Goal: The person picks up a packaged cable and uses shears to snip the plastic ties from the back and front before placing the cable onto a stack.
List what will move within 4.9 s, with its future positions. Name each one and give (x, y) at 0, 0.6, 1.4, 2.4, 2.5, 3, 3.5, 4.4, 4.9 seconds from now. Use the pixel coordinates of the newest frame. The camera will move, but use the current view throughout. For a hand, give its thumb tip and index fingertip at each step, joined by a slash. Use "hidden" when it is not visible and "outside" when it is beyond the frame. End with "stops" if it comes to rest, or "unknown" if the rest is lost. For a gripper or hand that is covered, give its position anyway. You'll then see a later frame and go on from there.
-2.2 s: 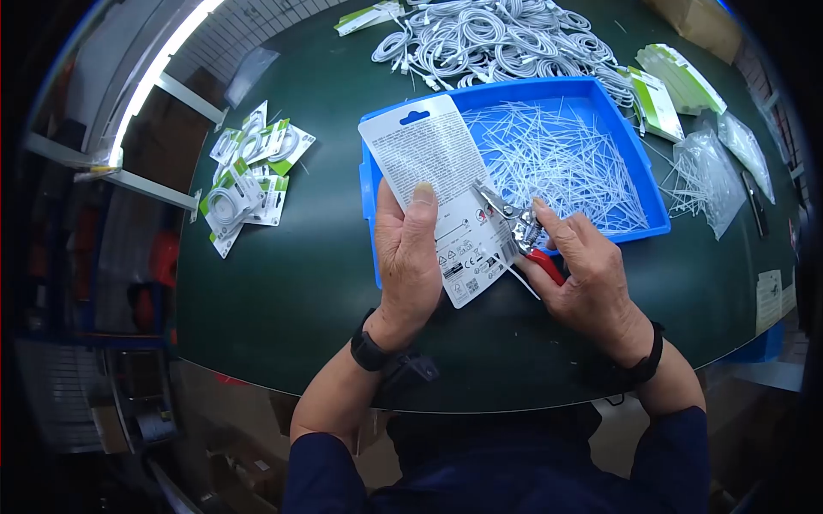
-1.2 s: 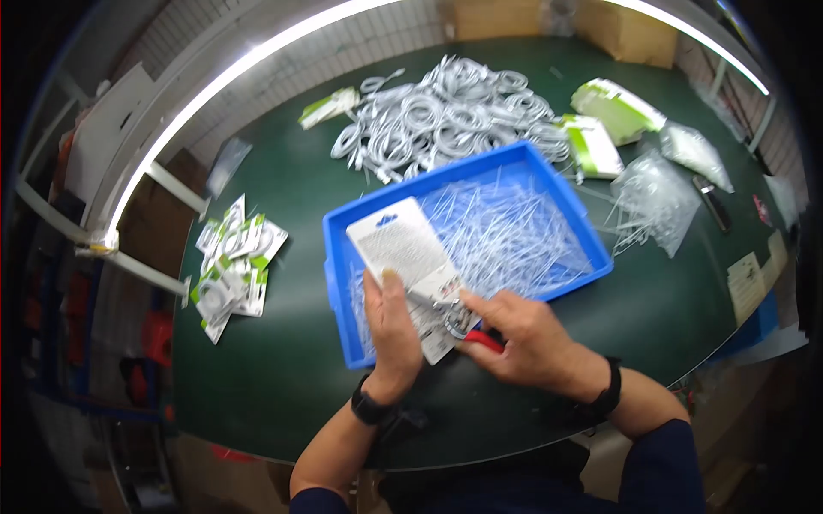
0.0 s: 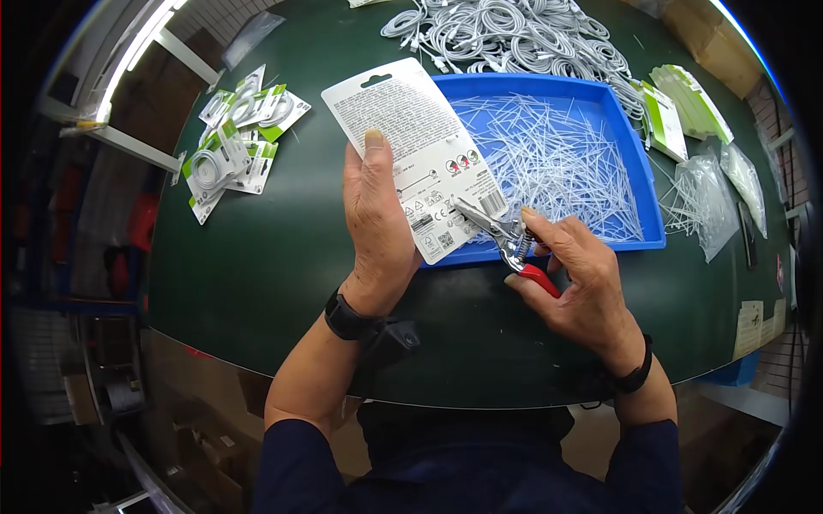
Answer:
red-handled metal shears: (513, 244) (507, 242) (521, 231) (478, 282) (478, 283) (493, 275) (508, 277) (573, 212) (575, 207)
USB cable on green-white card: (414, 159) (409, 163) (426, 152) (306, 220) (306, 219) (324, 217) (389, 251) (250, 388) hidden
left hand: (373, 128)/(405, 116) (378, 138)/(398, 124) (425, 132)/(429, 114) (356, 116)/(377, 209) (346, 113)/(380, 206) (362, 125)/(388, 200) (442, 180)/(452, 240) (152, 362)/(166, 360) (221, 188)/(213, 150)
right hand: (519, 281)/(523, 210) (513, 279)/(523, 211) (526, 272)/(540, 203) (495, 320)/(491, 254) (496, 319)/(491, 257) (515, 300)/(505, 242) (481, 300)/(502, 263) (549, 232)/(563, 186) (555, 236)/(581, 166)

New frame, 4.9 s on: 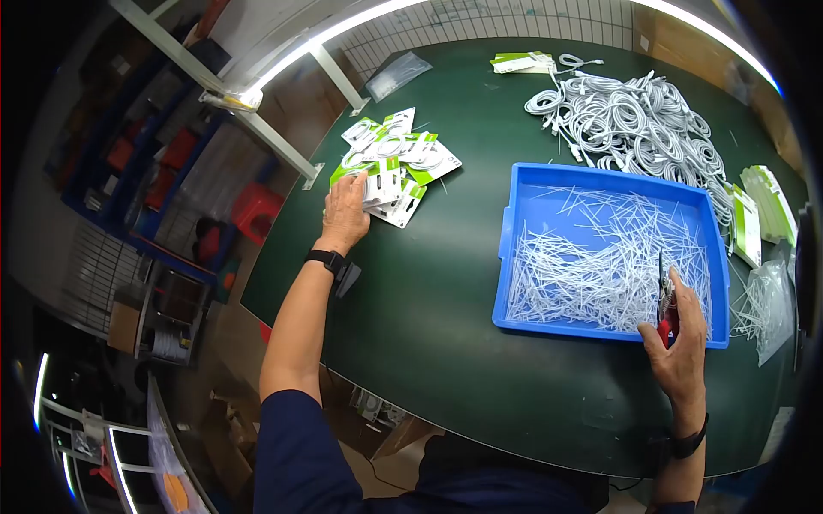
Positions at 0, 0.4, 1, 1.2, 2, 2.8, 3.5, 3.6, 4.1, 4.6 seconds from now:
red-handled metal shears: (665, 303) (675, 300) (631, 311) (626, 312) (627, 313) (624, 320) (684, 300) (682, 298) (663, 308) (613, 318)
USB cable on green-white card: (369, 182) (368, 182) (548, 244) (572, 259) (586, 271) (600, 309) hidden hidden hidden (542, 242)
left hand: (363, 210)/(365, 174) (359, 203)/(364, 174) (529, 223)/(537, 203) (558, 243)/(565, 217) (578, 249)/(585, 225) (587, 260)/(590, 234) (543, 202)/(549, 189) (528, 205)/(536, 192) (497, 207)/(511, 201) (530, 223)/(538, 209)
right hand: (646, 325)/(675, 270) (656, 321)/(678, 280) (620, 353)/(648, 290) (618, 349)/(648, 288) (618, 346)/(644, 292) (621, 347)/(629, 305) (665, 311)/(683, 284) (664, 312)/(683, 284) (639, 335)/(662, 294) (606, 350)/(628, 292)

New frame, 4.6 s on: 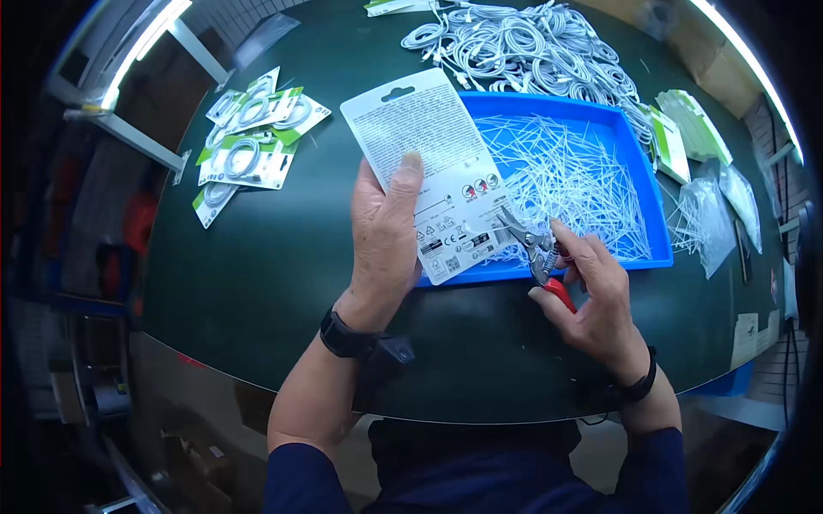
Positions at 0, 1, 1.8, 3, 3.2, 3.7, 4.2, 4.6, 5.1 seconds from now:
red-handled metal shears: (540, 253) (524, 267) (528, 267) (509, 306) (506, 308) (524, 295) (537, 285) (562, 277) (601, 220)
USB cable on green-white card: (431, 175) (415, 192) (408, 182) (319, 208) (317, 209) (325, 213) (367, 242) (362, 247) (222, 390)
left hand: (410, 154)/(420, 137) (410, 174)/(416, 153) (432, 163)/(429, 142) (414, 118)/(431, 206) (414, 118)/(433, 212) (393, 128)/(436, 209) (412, 167)/(482, 239) (386, 170)/(462, 238) (152, 387)/(200, 387)
right hand: (539, 292)/(554, 220) (531, 305)/(543, 236) (530, 305)/(549, 245) (522, 343)/(521, 280) (522, 346)/(517, 280) (528, 325)/(533, 268) (506, 327)/(524, 292) (528, 306)/(546, 279) (594, 236)/(605, 206)

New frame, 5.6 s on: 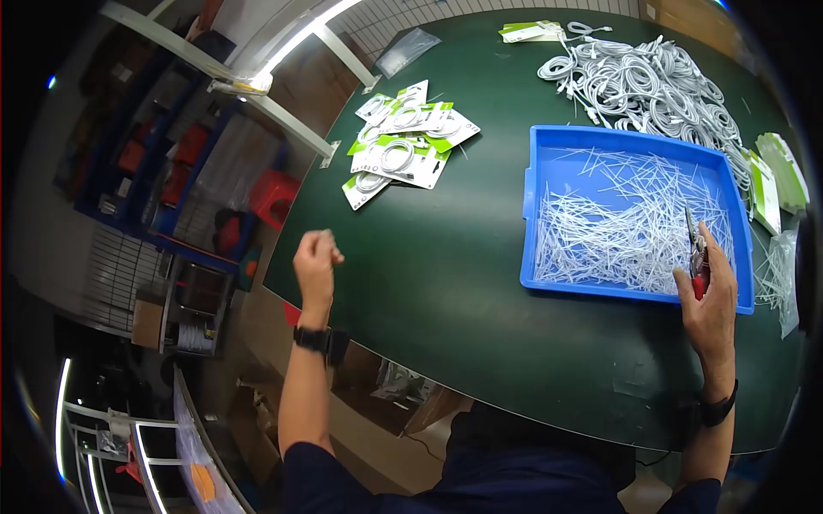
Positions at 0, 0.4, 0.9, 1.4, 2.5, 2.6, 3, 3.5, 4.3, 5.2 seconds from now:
red-handled metal shears: (697, 257) (706, 255) (706, 250) (705, 245) (672, 264) (669, 277) (650, 265) (651, 270) (671, 267) (652, 280)
USB cable on green-white card: (353, 367) (374, 379) (397, 391) hidden hidden hidden hidden hidden hidden hidden
USB cable on green-white card: (400, 158) (408, 158) (444, 176) (519, 219) (532, 208) (537, 180) (575, 205) (592, 222) (629, 211) (632, 217)
left hand: (326, 235)/(331, 240) (396, 171)/(403, 156) unknown

